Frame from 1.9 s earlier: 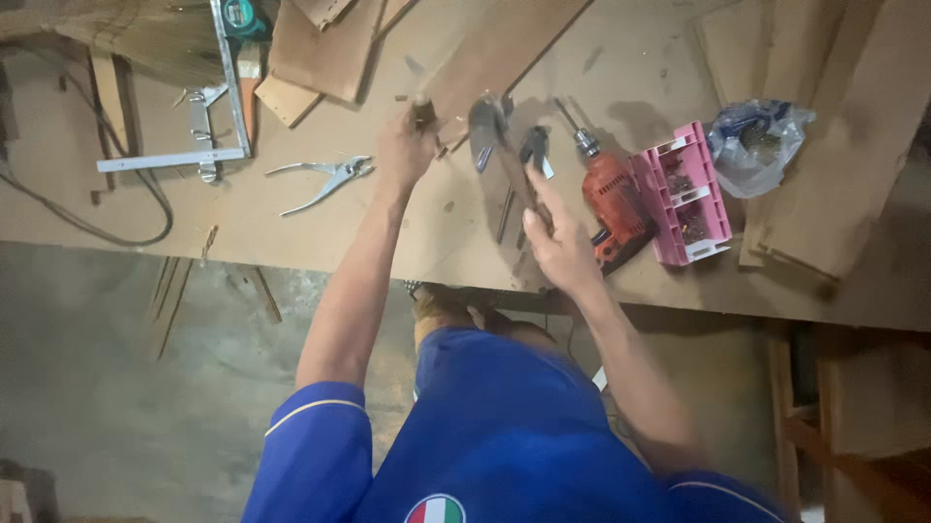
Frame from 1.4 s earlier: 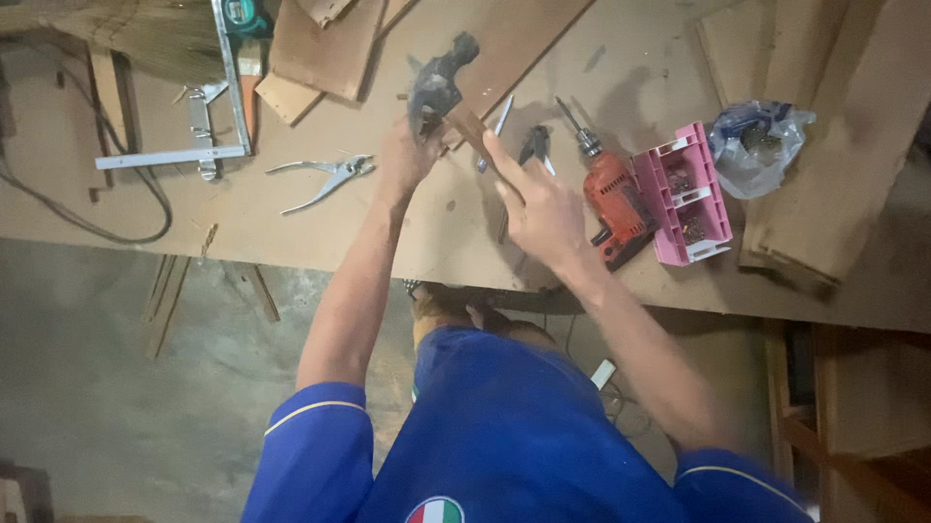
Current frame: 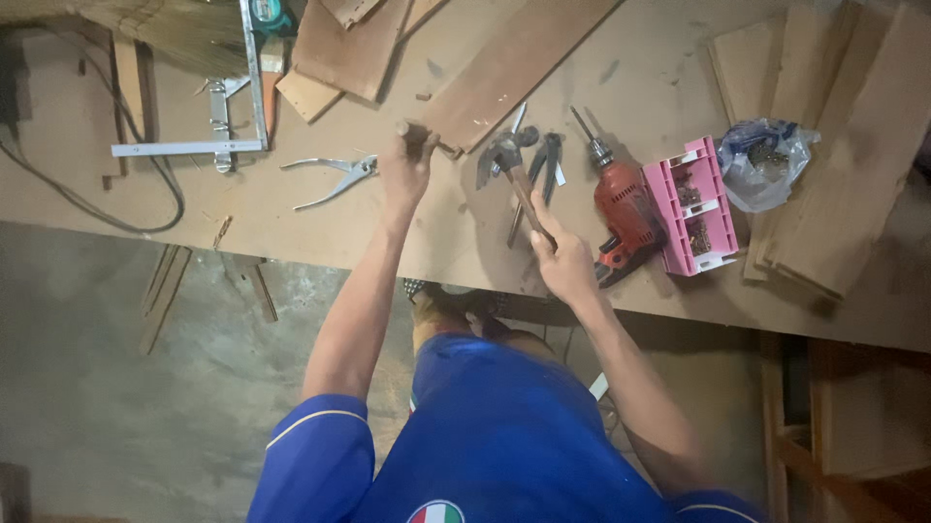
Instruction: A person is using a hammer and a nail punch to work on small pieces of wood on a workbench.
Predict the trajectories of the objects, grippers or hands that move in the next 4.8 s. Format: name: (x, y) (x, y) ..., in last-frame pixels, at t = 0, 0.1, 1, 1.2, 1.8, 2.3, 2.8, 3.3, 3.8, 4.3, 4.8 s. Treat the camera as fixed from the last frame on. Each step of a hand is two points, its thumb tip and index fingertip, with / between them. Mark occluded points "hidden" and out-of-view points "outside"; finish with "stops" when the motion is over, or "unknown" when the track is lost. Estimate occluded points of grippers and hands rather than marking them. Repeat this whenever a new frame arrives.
claw hammer with wooden handle: (519, 182) (522, 186) (516, 203) (508, 194) (505, 180) (486, 129) (478, 144) (478, 128) (475, 139) (473, 137) (464, 113)
chisel-like punch with dark handle: (415, 138) (415, 136) (425, 132) (429, 134) (438, 135) (443, 139) stops
left hand: (435, 132)/(427, 133) (427, 135)/(416, 139) (437, 131)/(429, 134) (440, 138)/(429, 138) (446, 135)/(440, 133) (455, 133)/(443, 117) (456, 139)/(457, 139) (454, 136)/(443, 121) (457, 134)/(450, 120) (454, 133)/(444, 123) (455, 132)/(454, 125)
right hand: (538, 239)/(536, 199) (539, 241)/(538, 204) (533, 246)/(531, 211) (527, 243)/(524, 206) (529, 237)/(524, 199) (523, 202)/(516, 162) (508, 200)/(495, 161) (509, 195)/(499, 154) (505, 195)/(492, 150) (504, 195)/(490, 153) (500, 184)/(489, 139)

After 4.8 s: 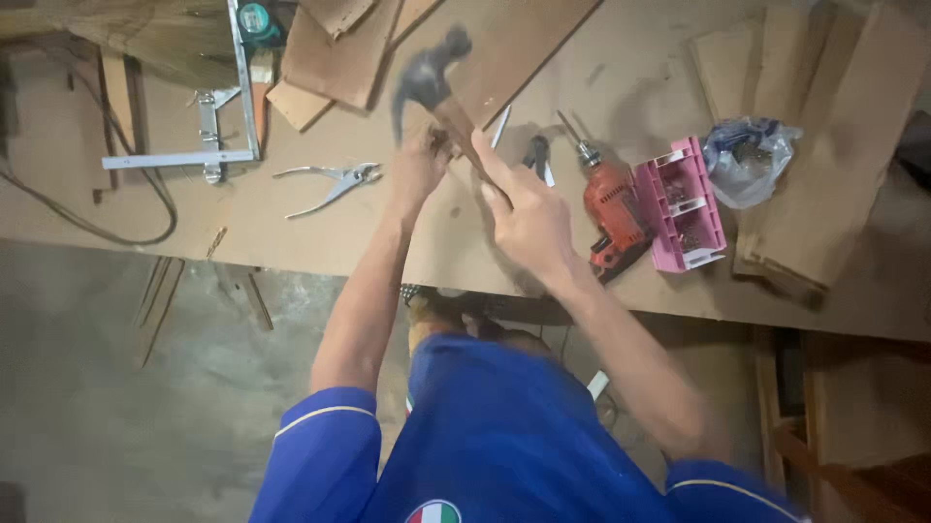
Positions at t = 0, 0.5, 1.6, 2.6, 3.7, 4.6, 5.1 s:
claw hammer with wooden handle: (452, 116) (460, 118) (538, 186) (538, 207) (493, 123) (480, 139) (485, 130)
left hand: (445, 136)/(444, 128) (441, 135)/(436, 130) (434, 139)/(436, 129) (455, 147)/(457, 144) (449, 141)/(464, 132) (481, 146)/(476, 152) (463, 138)/(462, 88)
right hand: (491, 185)/(478, 141) (503, 193)/(490, 153) (552, 243)/(552, 207) (546, 255)/(549, 219) (503, 203)/(507, 156) (503, 184)/(505, 135) (497, 198)/(501, 153)

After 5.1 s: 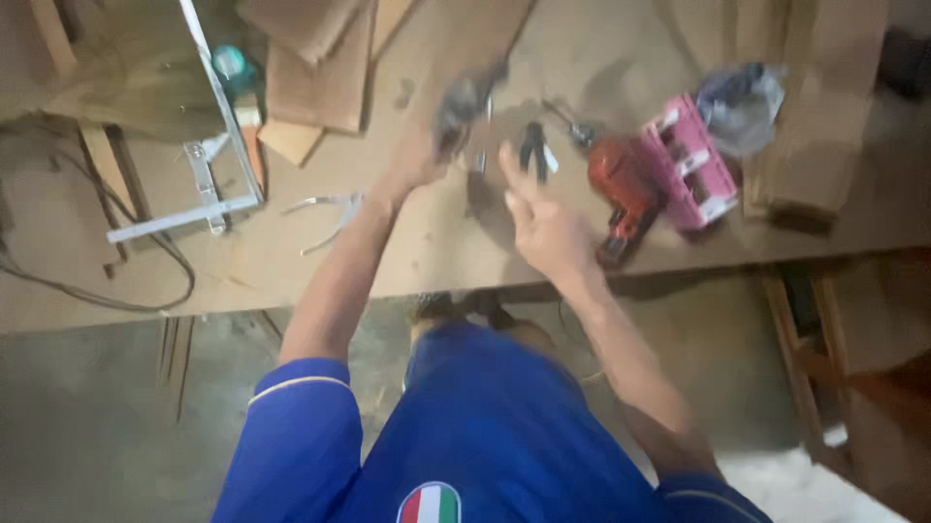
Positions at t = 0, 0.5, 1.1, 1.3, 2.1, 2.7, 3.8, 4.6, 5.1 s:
claw hammer with wooden handle: (489, 134) (496, 138) (501, 236) (498, 244) (502, 252) stops
chisel-like punch with dark handle: hidden hidden (416, 146) (426, 155) (382, 162) (370, 148) (420, 168) (413, 154) (443, 155)
long reddish-brown wooden plank: (476, 44) (476, 44) (476, 44) (471, 37) (435, 66) (446, 77) (465, 62) (456, 62) (505, 80)
left hand: (457, 142)/(447, 92) (449, 144)/(446, 148) (435, 166)/(404, 134) (437, 174)/(401, 132) (396, 162)/(398, 162) (390, 150)/(389, 154) (441, 168)/(426, 164) (427, 157)/(408, 139) (445, 161)/(436, 147)
right hand: (512, 197)/(508, 153) (518, 203)/(516, 159) (521, 275)/(524, 238) (511, 275)/(514, 277) (516, 289)/(523, 266) (508, 290)/(518, 265) (507, 288)/(523, 282) (505, 289)/(517, 271) (504, 289)/(518, 267)

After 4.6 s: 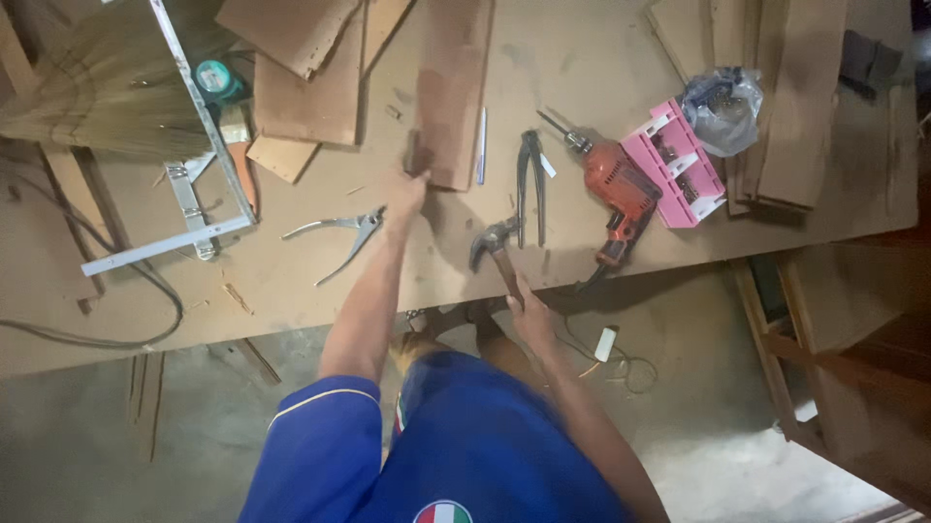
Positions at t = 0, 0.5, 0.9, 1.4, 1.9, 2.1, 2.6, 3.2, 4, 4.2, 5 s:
claw hammer with wooden handle: (502, 261) (504, 264) (503, 263) (503, 264) (500, 260) (500, 261) (499, 262) (498, 266) (479, 158) (473, 161) (525, 216)
chisel-like punch with dark handle: (412, 163) (444, 163) (400, 104) (430, 140) (425, 141) (418, 139) (414, 137) (424, 144) (430, 147) (430, 152) (353, 161)
long reddish-brown wooden plank: (455, 70) (505, 87) stops
left hand: (428, 165)/(406, 148) (447, 169)/(435, 155) (417, 108)/(423, 95) (438, 146)/(448, 133) (437, 142)/(442, 134) (435, 142)/(430, 131) (427, 135)/(413, 121) (437, 146)/(426, 135) (437, 146)/(436, 141) (438, 146)/(440, 142) (354, 145)/(341, 145)
right hand: (511, 295)/(520, 276) (510, 295)/(521, 273) (510, 300)/(522, 273) (509, 297)/(519, 269) (507, 296)/(517, 270) (506, 296)/(516, 268) (506, 297)/(516, 267) (504, 296)/(514, 268) (508, 208)/(503, 165) (512, 207)/(502, 164) (541, 261)/(545, 231)

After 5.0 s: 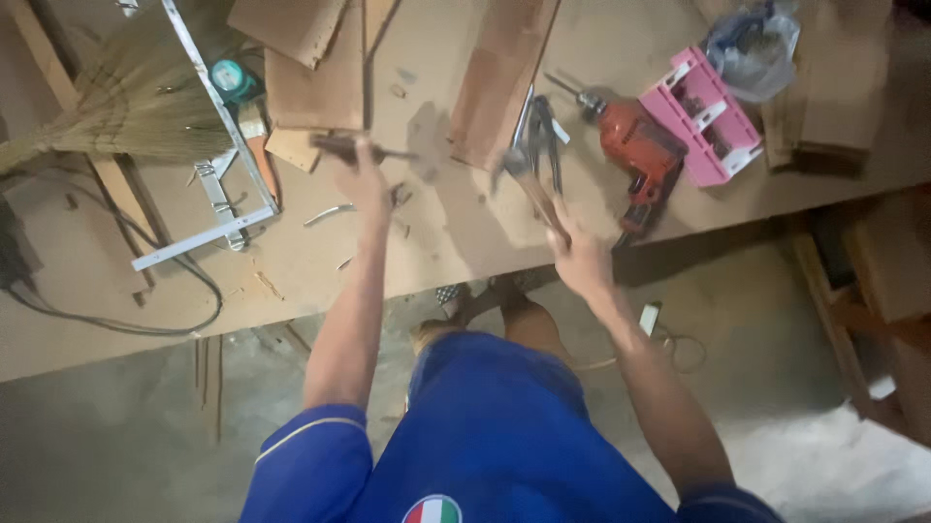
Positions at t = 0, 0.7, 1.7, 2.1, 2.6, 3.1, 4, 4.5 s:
claw hammer with wooden handle: (534, 189) (619, 160) (616, 70) (627, 52) (629, 53) (621, 71) (620, 75) (623, 68)
chisel-like punch with dark handle: (361, 150) (461, 148) (357, 285) (380, 265) (431, 31) outside outside outside
long reddish-brown wooden plank: (505, 55) outside (445, 159) (461, 157) (482, 112) stops
left hand: (360, 133)/(349, 135) (492, 160)/(442, 136) (380, 279)/(368, 286) (394, 262)/(385, 272) (450, 14)/(436, 13) outside outside outside
right hand: (553, 234)/(557, 203) (629, 198)/(631, 171) (609, 94)/(606, 107) (620, 89)/(620, 92) (628, 99)/(623, 113) (616, 129)/(635, 87) stops

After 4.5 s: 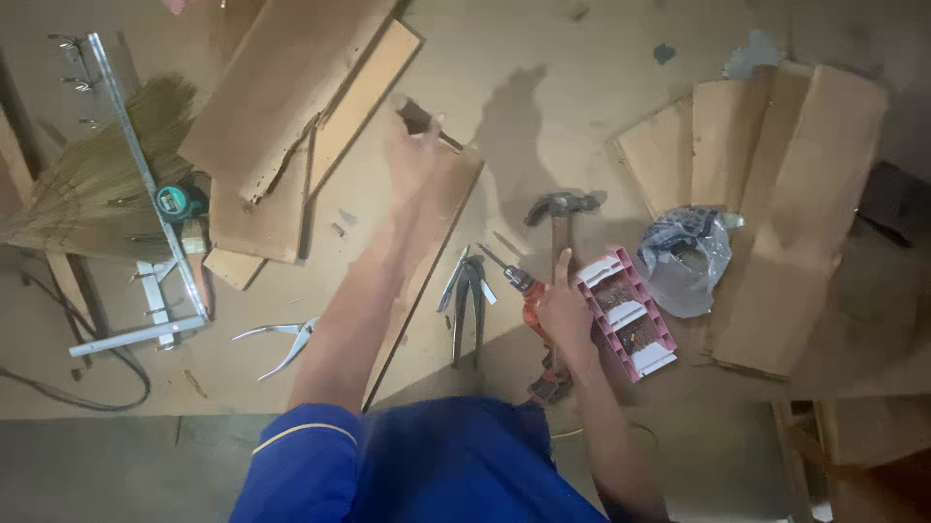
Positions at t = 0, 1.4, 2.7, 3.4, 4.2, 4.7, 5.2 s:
claw hammer with wooden handle: (561, 234) (503, 152) (487, 135) (547, 199) (546, 197) (546, 197) (549, 204)
chisel-like punch with dark handle: (422, 122) hidden (438, 123) (383, 168) (377, 250) (406, 247) (395, 289)
long reddish-brown wooden plank: (417, 264) (417, 264) (417, 264) (408, 253) (406, 284) (409, 291) (406, 285)
left hand: (439, 113)/(419, 105) (479, 152)/(474, 118) (444, 128)/(434, 102) (393, 177)/(390, 170) (409, 254)/(401, 236) (428, 234)/(425, 205) (444, 275)/(405, 231)
right hand: (547, 296)/(568, 255) (529, 220)/(526, 178) (520, 204)/(511, 161) (544, 250)/(560, 213) (477, 175)/(484, 148) (483, 209)/(485, 181) (547, 262)/(562, 229)

